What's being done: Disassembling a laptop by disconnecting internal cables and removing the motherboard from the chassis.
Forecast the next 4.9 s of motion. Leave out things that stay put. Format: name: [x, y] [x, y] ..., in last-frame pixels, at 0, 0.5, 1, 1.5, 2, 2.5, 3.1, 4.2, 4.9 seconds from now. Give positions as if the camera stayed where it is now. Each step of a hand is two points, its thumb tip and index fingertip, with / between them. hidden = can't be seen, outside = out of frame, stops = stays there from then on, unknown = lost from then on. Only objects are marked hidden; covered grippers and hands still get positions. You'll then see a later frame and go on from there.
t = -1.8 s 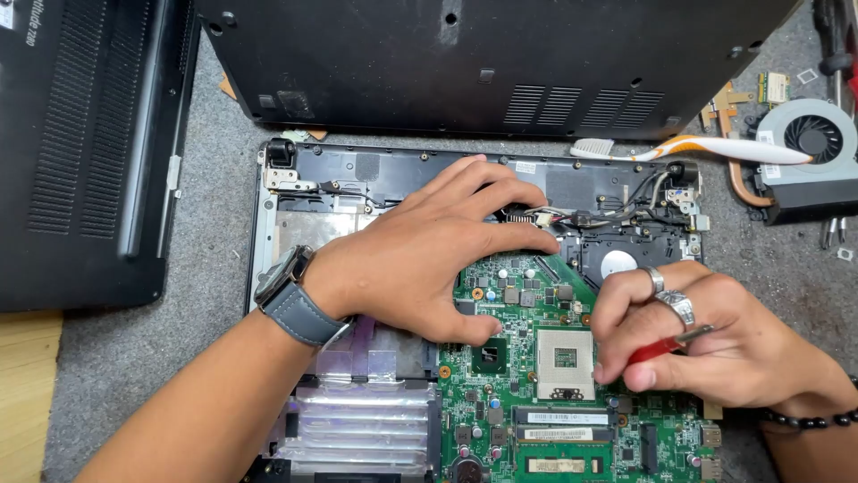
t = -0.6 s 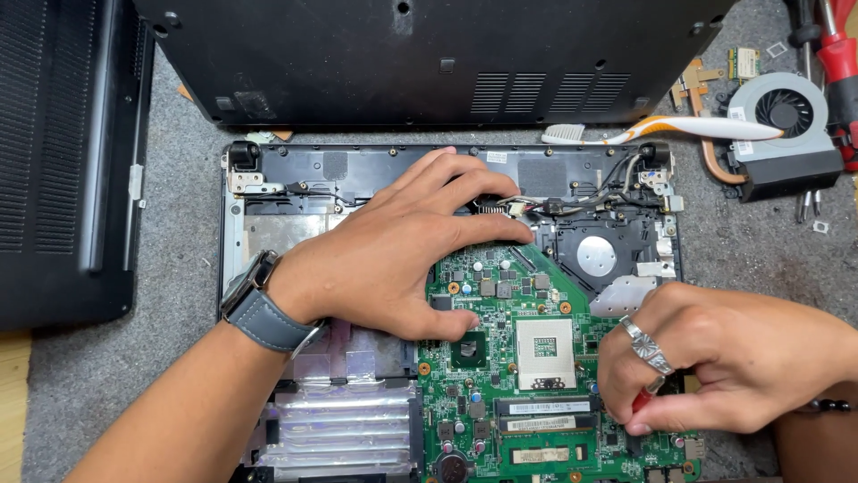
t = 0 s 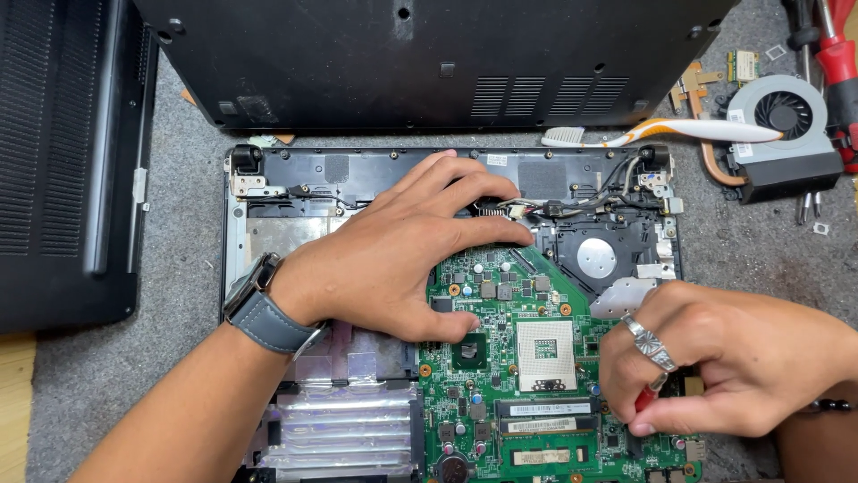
small red screwdriver: [648, 396] [646, 435] [624, 402] [624, 416] [722, 272] hidden hidden [544, 385] [623, 431]
right hand: [634, 429]/[639, 425] [605, 448]/[620, 443] [613, 412]/[586, 404] [655, 381]/[634, 418] [722, 271]/[710, 295] [723, 216]/[732, 220] [797, 141]/[742, 134] [590, 400]/[527, 391] [608, 421]/[572, 434]

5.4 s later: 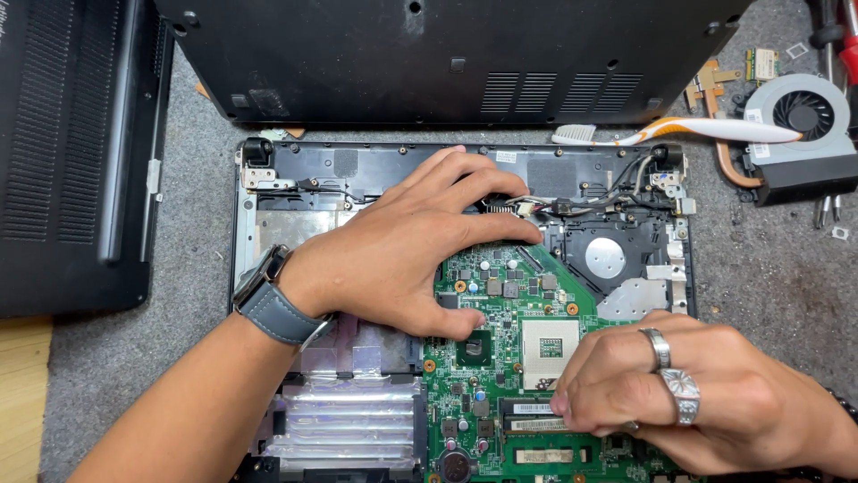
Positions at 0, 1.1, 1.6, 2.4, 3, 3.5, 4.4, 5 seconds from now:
small red screwdriver: [625, 425] hidden [618, 419] [615, 388] [611, 374] [605, 404] [599, 431] [579, 418]
left hand: [478, 319]/[539, 242] [475, 320]/[536, 240] [475, 321]/[537, 242] [524, 406]/[552, 300] [525, 405]/[561, 304] [521, 395]/[579, 339] [527, 393]/[581, 361] [526, 399]/[554, 302]
right hand: [611, 409]/[586, 427] [613, 410]/[575, 410] [606, 413]/[562, 409] [591, 400]/[570, 386] [589, 390]/[566, 386] [608, 408]/[574, 416] outside/[615, 456] outside/[585, 450]

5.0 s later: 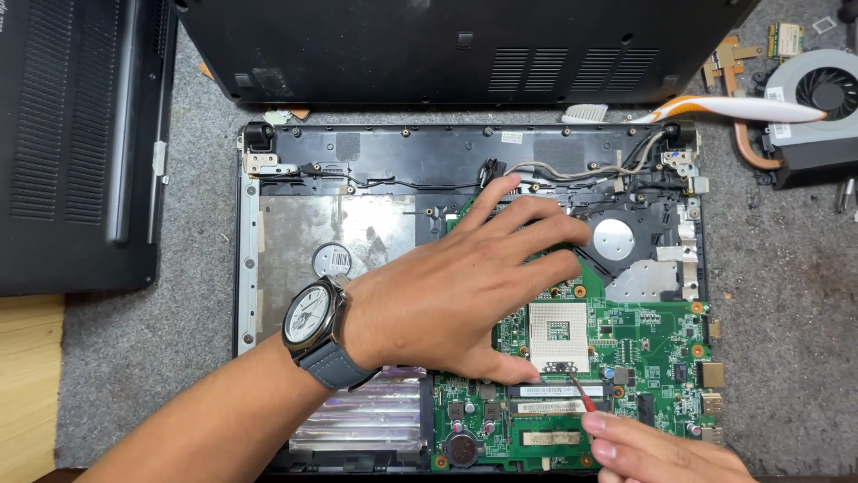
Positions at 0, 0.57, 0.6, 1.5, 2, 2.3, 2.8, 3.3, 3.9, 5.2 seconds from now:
small red screwdriver: [589, 404] [614, 254] [609, 251] [606, 240] [651, 317] [609, 399] [625, 413] [590, 391] [583, 385] [577, 404]
left hand: [535, 383]/[565, 286] [537, 386]/[525, 305] [537, 386]/[524, 304] [537, 387]/[523, 301] [535, 384]/[562, 307] [538, 382]/[588, 330] stops
right hand: outside/[595, 435] [614, 240]/[616, 234] [607, 238]/[607, 231] [598, 227]/[608, 222] [655, 335]/[633, 298] [627, 434]/[612, 388] [630, 443]/[602, 392] [613, 449]/[596, 390] [599, 422]/[593, 388] [582, 423]/[577, 405]

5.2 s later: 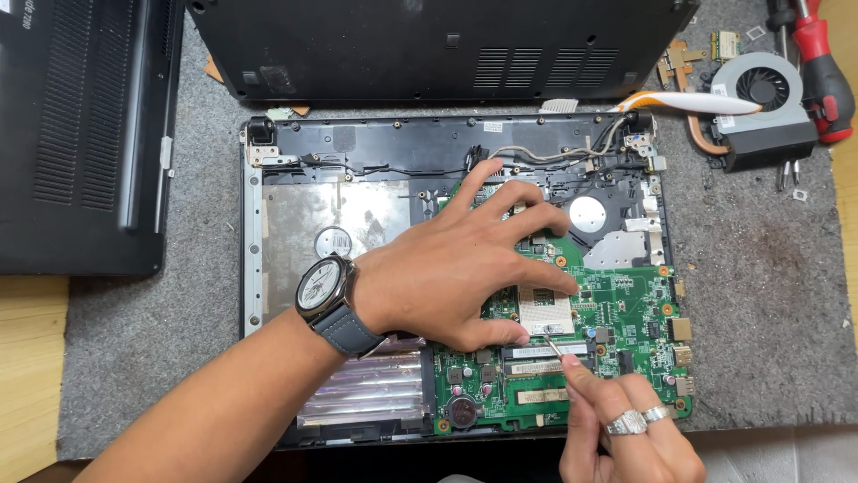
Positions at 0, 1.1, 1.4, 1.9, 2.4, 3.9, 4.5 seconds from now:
small red screwdriver: [563, 360] [571, 347] [566, 351] [564, 351] [562, 348] [547, 346] [601, 385]
left hand: [525, 346]/[567, 297] [505, 341]/[577, 328] [509, 338]/[576, 329] [511, 338]/[580, 321] [517, 333]/[582, 319] [496, 327]/[571, 313] [516, 331]/[582, 324]
right hand: [569, 375]/[563, 361] [596, 371]/[578, 355] [575, 373]/[570, 360] [574, 371]/[565, 352] [585, 364]/[571, 346] [554, 362]/[548, 341] [584, 365]/[565, 349]

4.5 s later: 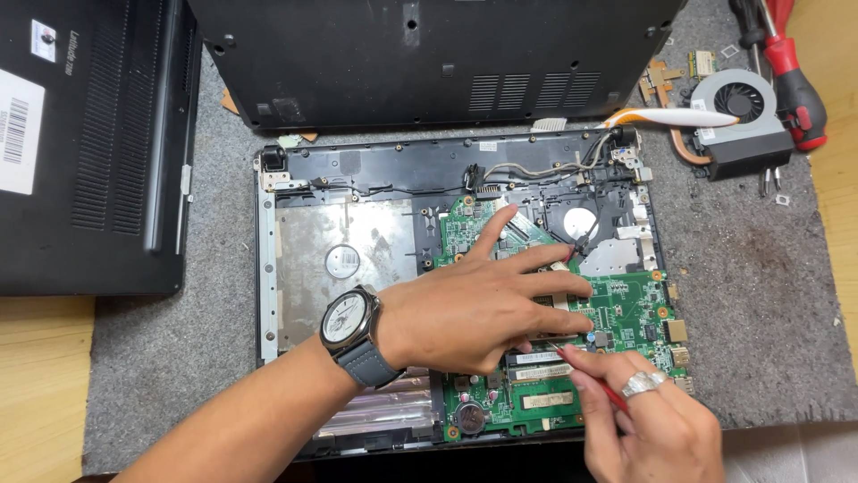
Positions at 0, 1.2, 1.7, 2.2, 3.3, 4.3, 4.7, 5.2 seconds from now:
small red screwdriver: [606, 389] [607, 362] [661, 386] [652, 372] [637, 377] [619, 348] [588, 342] [569, 346]
white CPU socket cover: [559, 306] [560, 322] [564, 311] [565, 313] [554, 317] [554, 327] [550, 318] [550, 316]
left hand: [521, 340]/[584, 331] [523, 329]/[577, 324] [516, 322]/[593, 321] [498, 315]/[575, 325] [534, 345]/[589, 298] [522, 341]/[571, 311] [526, 347]/[531, 322] [527, 348]/[528, 327]
right hand: [588, 370]/[569, 356] [587, 361]/[585, 348] [634, 381]/[619, 370] [629, 372]/[614, 351] [614, 373]/[608, 371] [602, 358]/[587, 319] [566, 357]/[562, 328] [573, 353]/[548, 317]

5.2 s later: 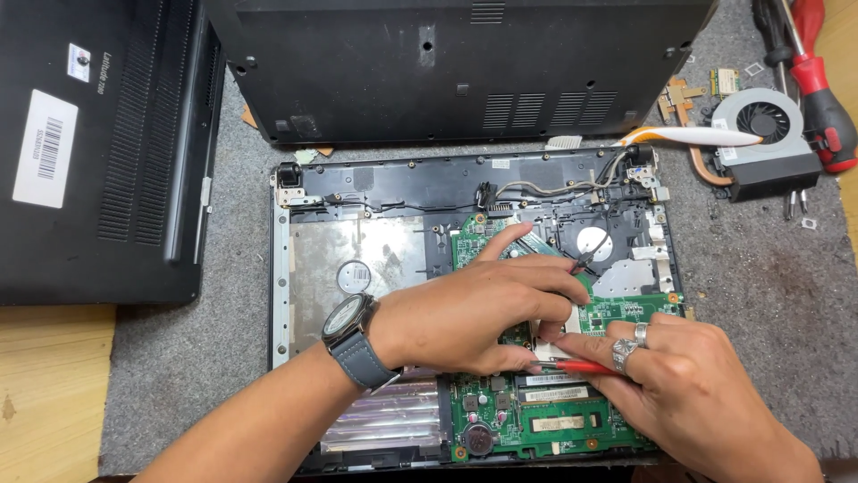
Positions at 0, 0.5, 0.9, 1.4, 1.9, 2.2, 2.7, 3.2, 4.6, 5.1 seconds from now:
small red screwdriver: [579, 366] [630, 371] [624, 377] [664, 361] [736, 286] [668, 272] [622, 323] [621, 348] [652, 333] [633, 345]
left hand: [535, 368]/[536, 347] [540, 370]/[512, 349] [537, 367]/[529, 348] [538, 373]/[537, 361] [545, 366]/[548, 358] [544, 362]/[557, 361] [537, 371]/[553, 358] [539, 367]/[540, 358] [532, 367]/[561, 360] [537, 369]/[537, 366]
right hand: [583, 374]/[558, 336] [596, 372]/[608, 353] [592, 369]/[593, 347] [632, 365]/[623, 334] [730, 298]/[707, 286] [662, 289]/[651, 275] [611, 332]/[605, 322] [602, 353]/[588, 349] [648, 344]/[633, 344] [606, 359]/[602, 354]

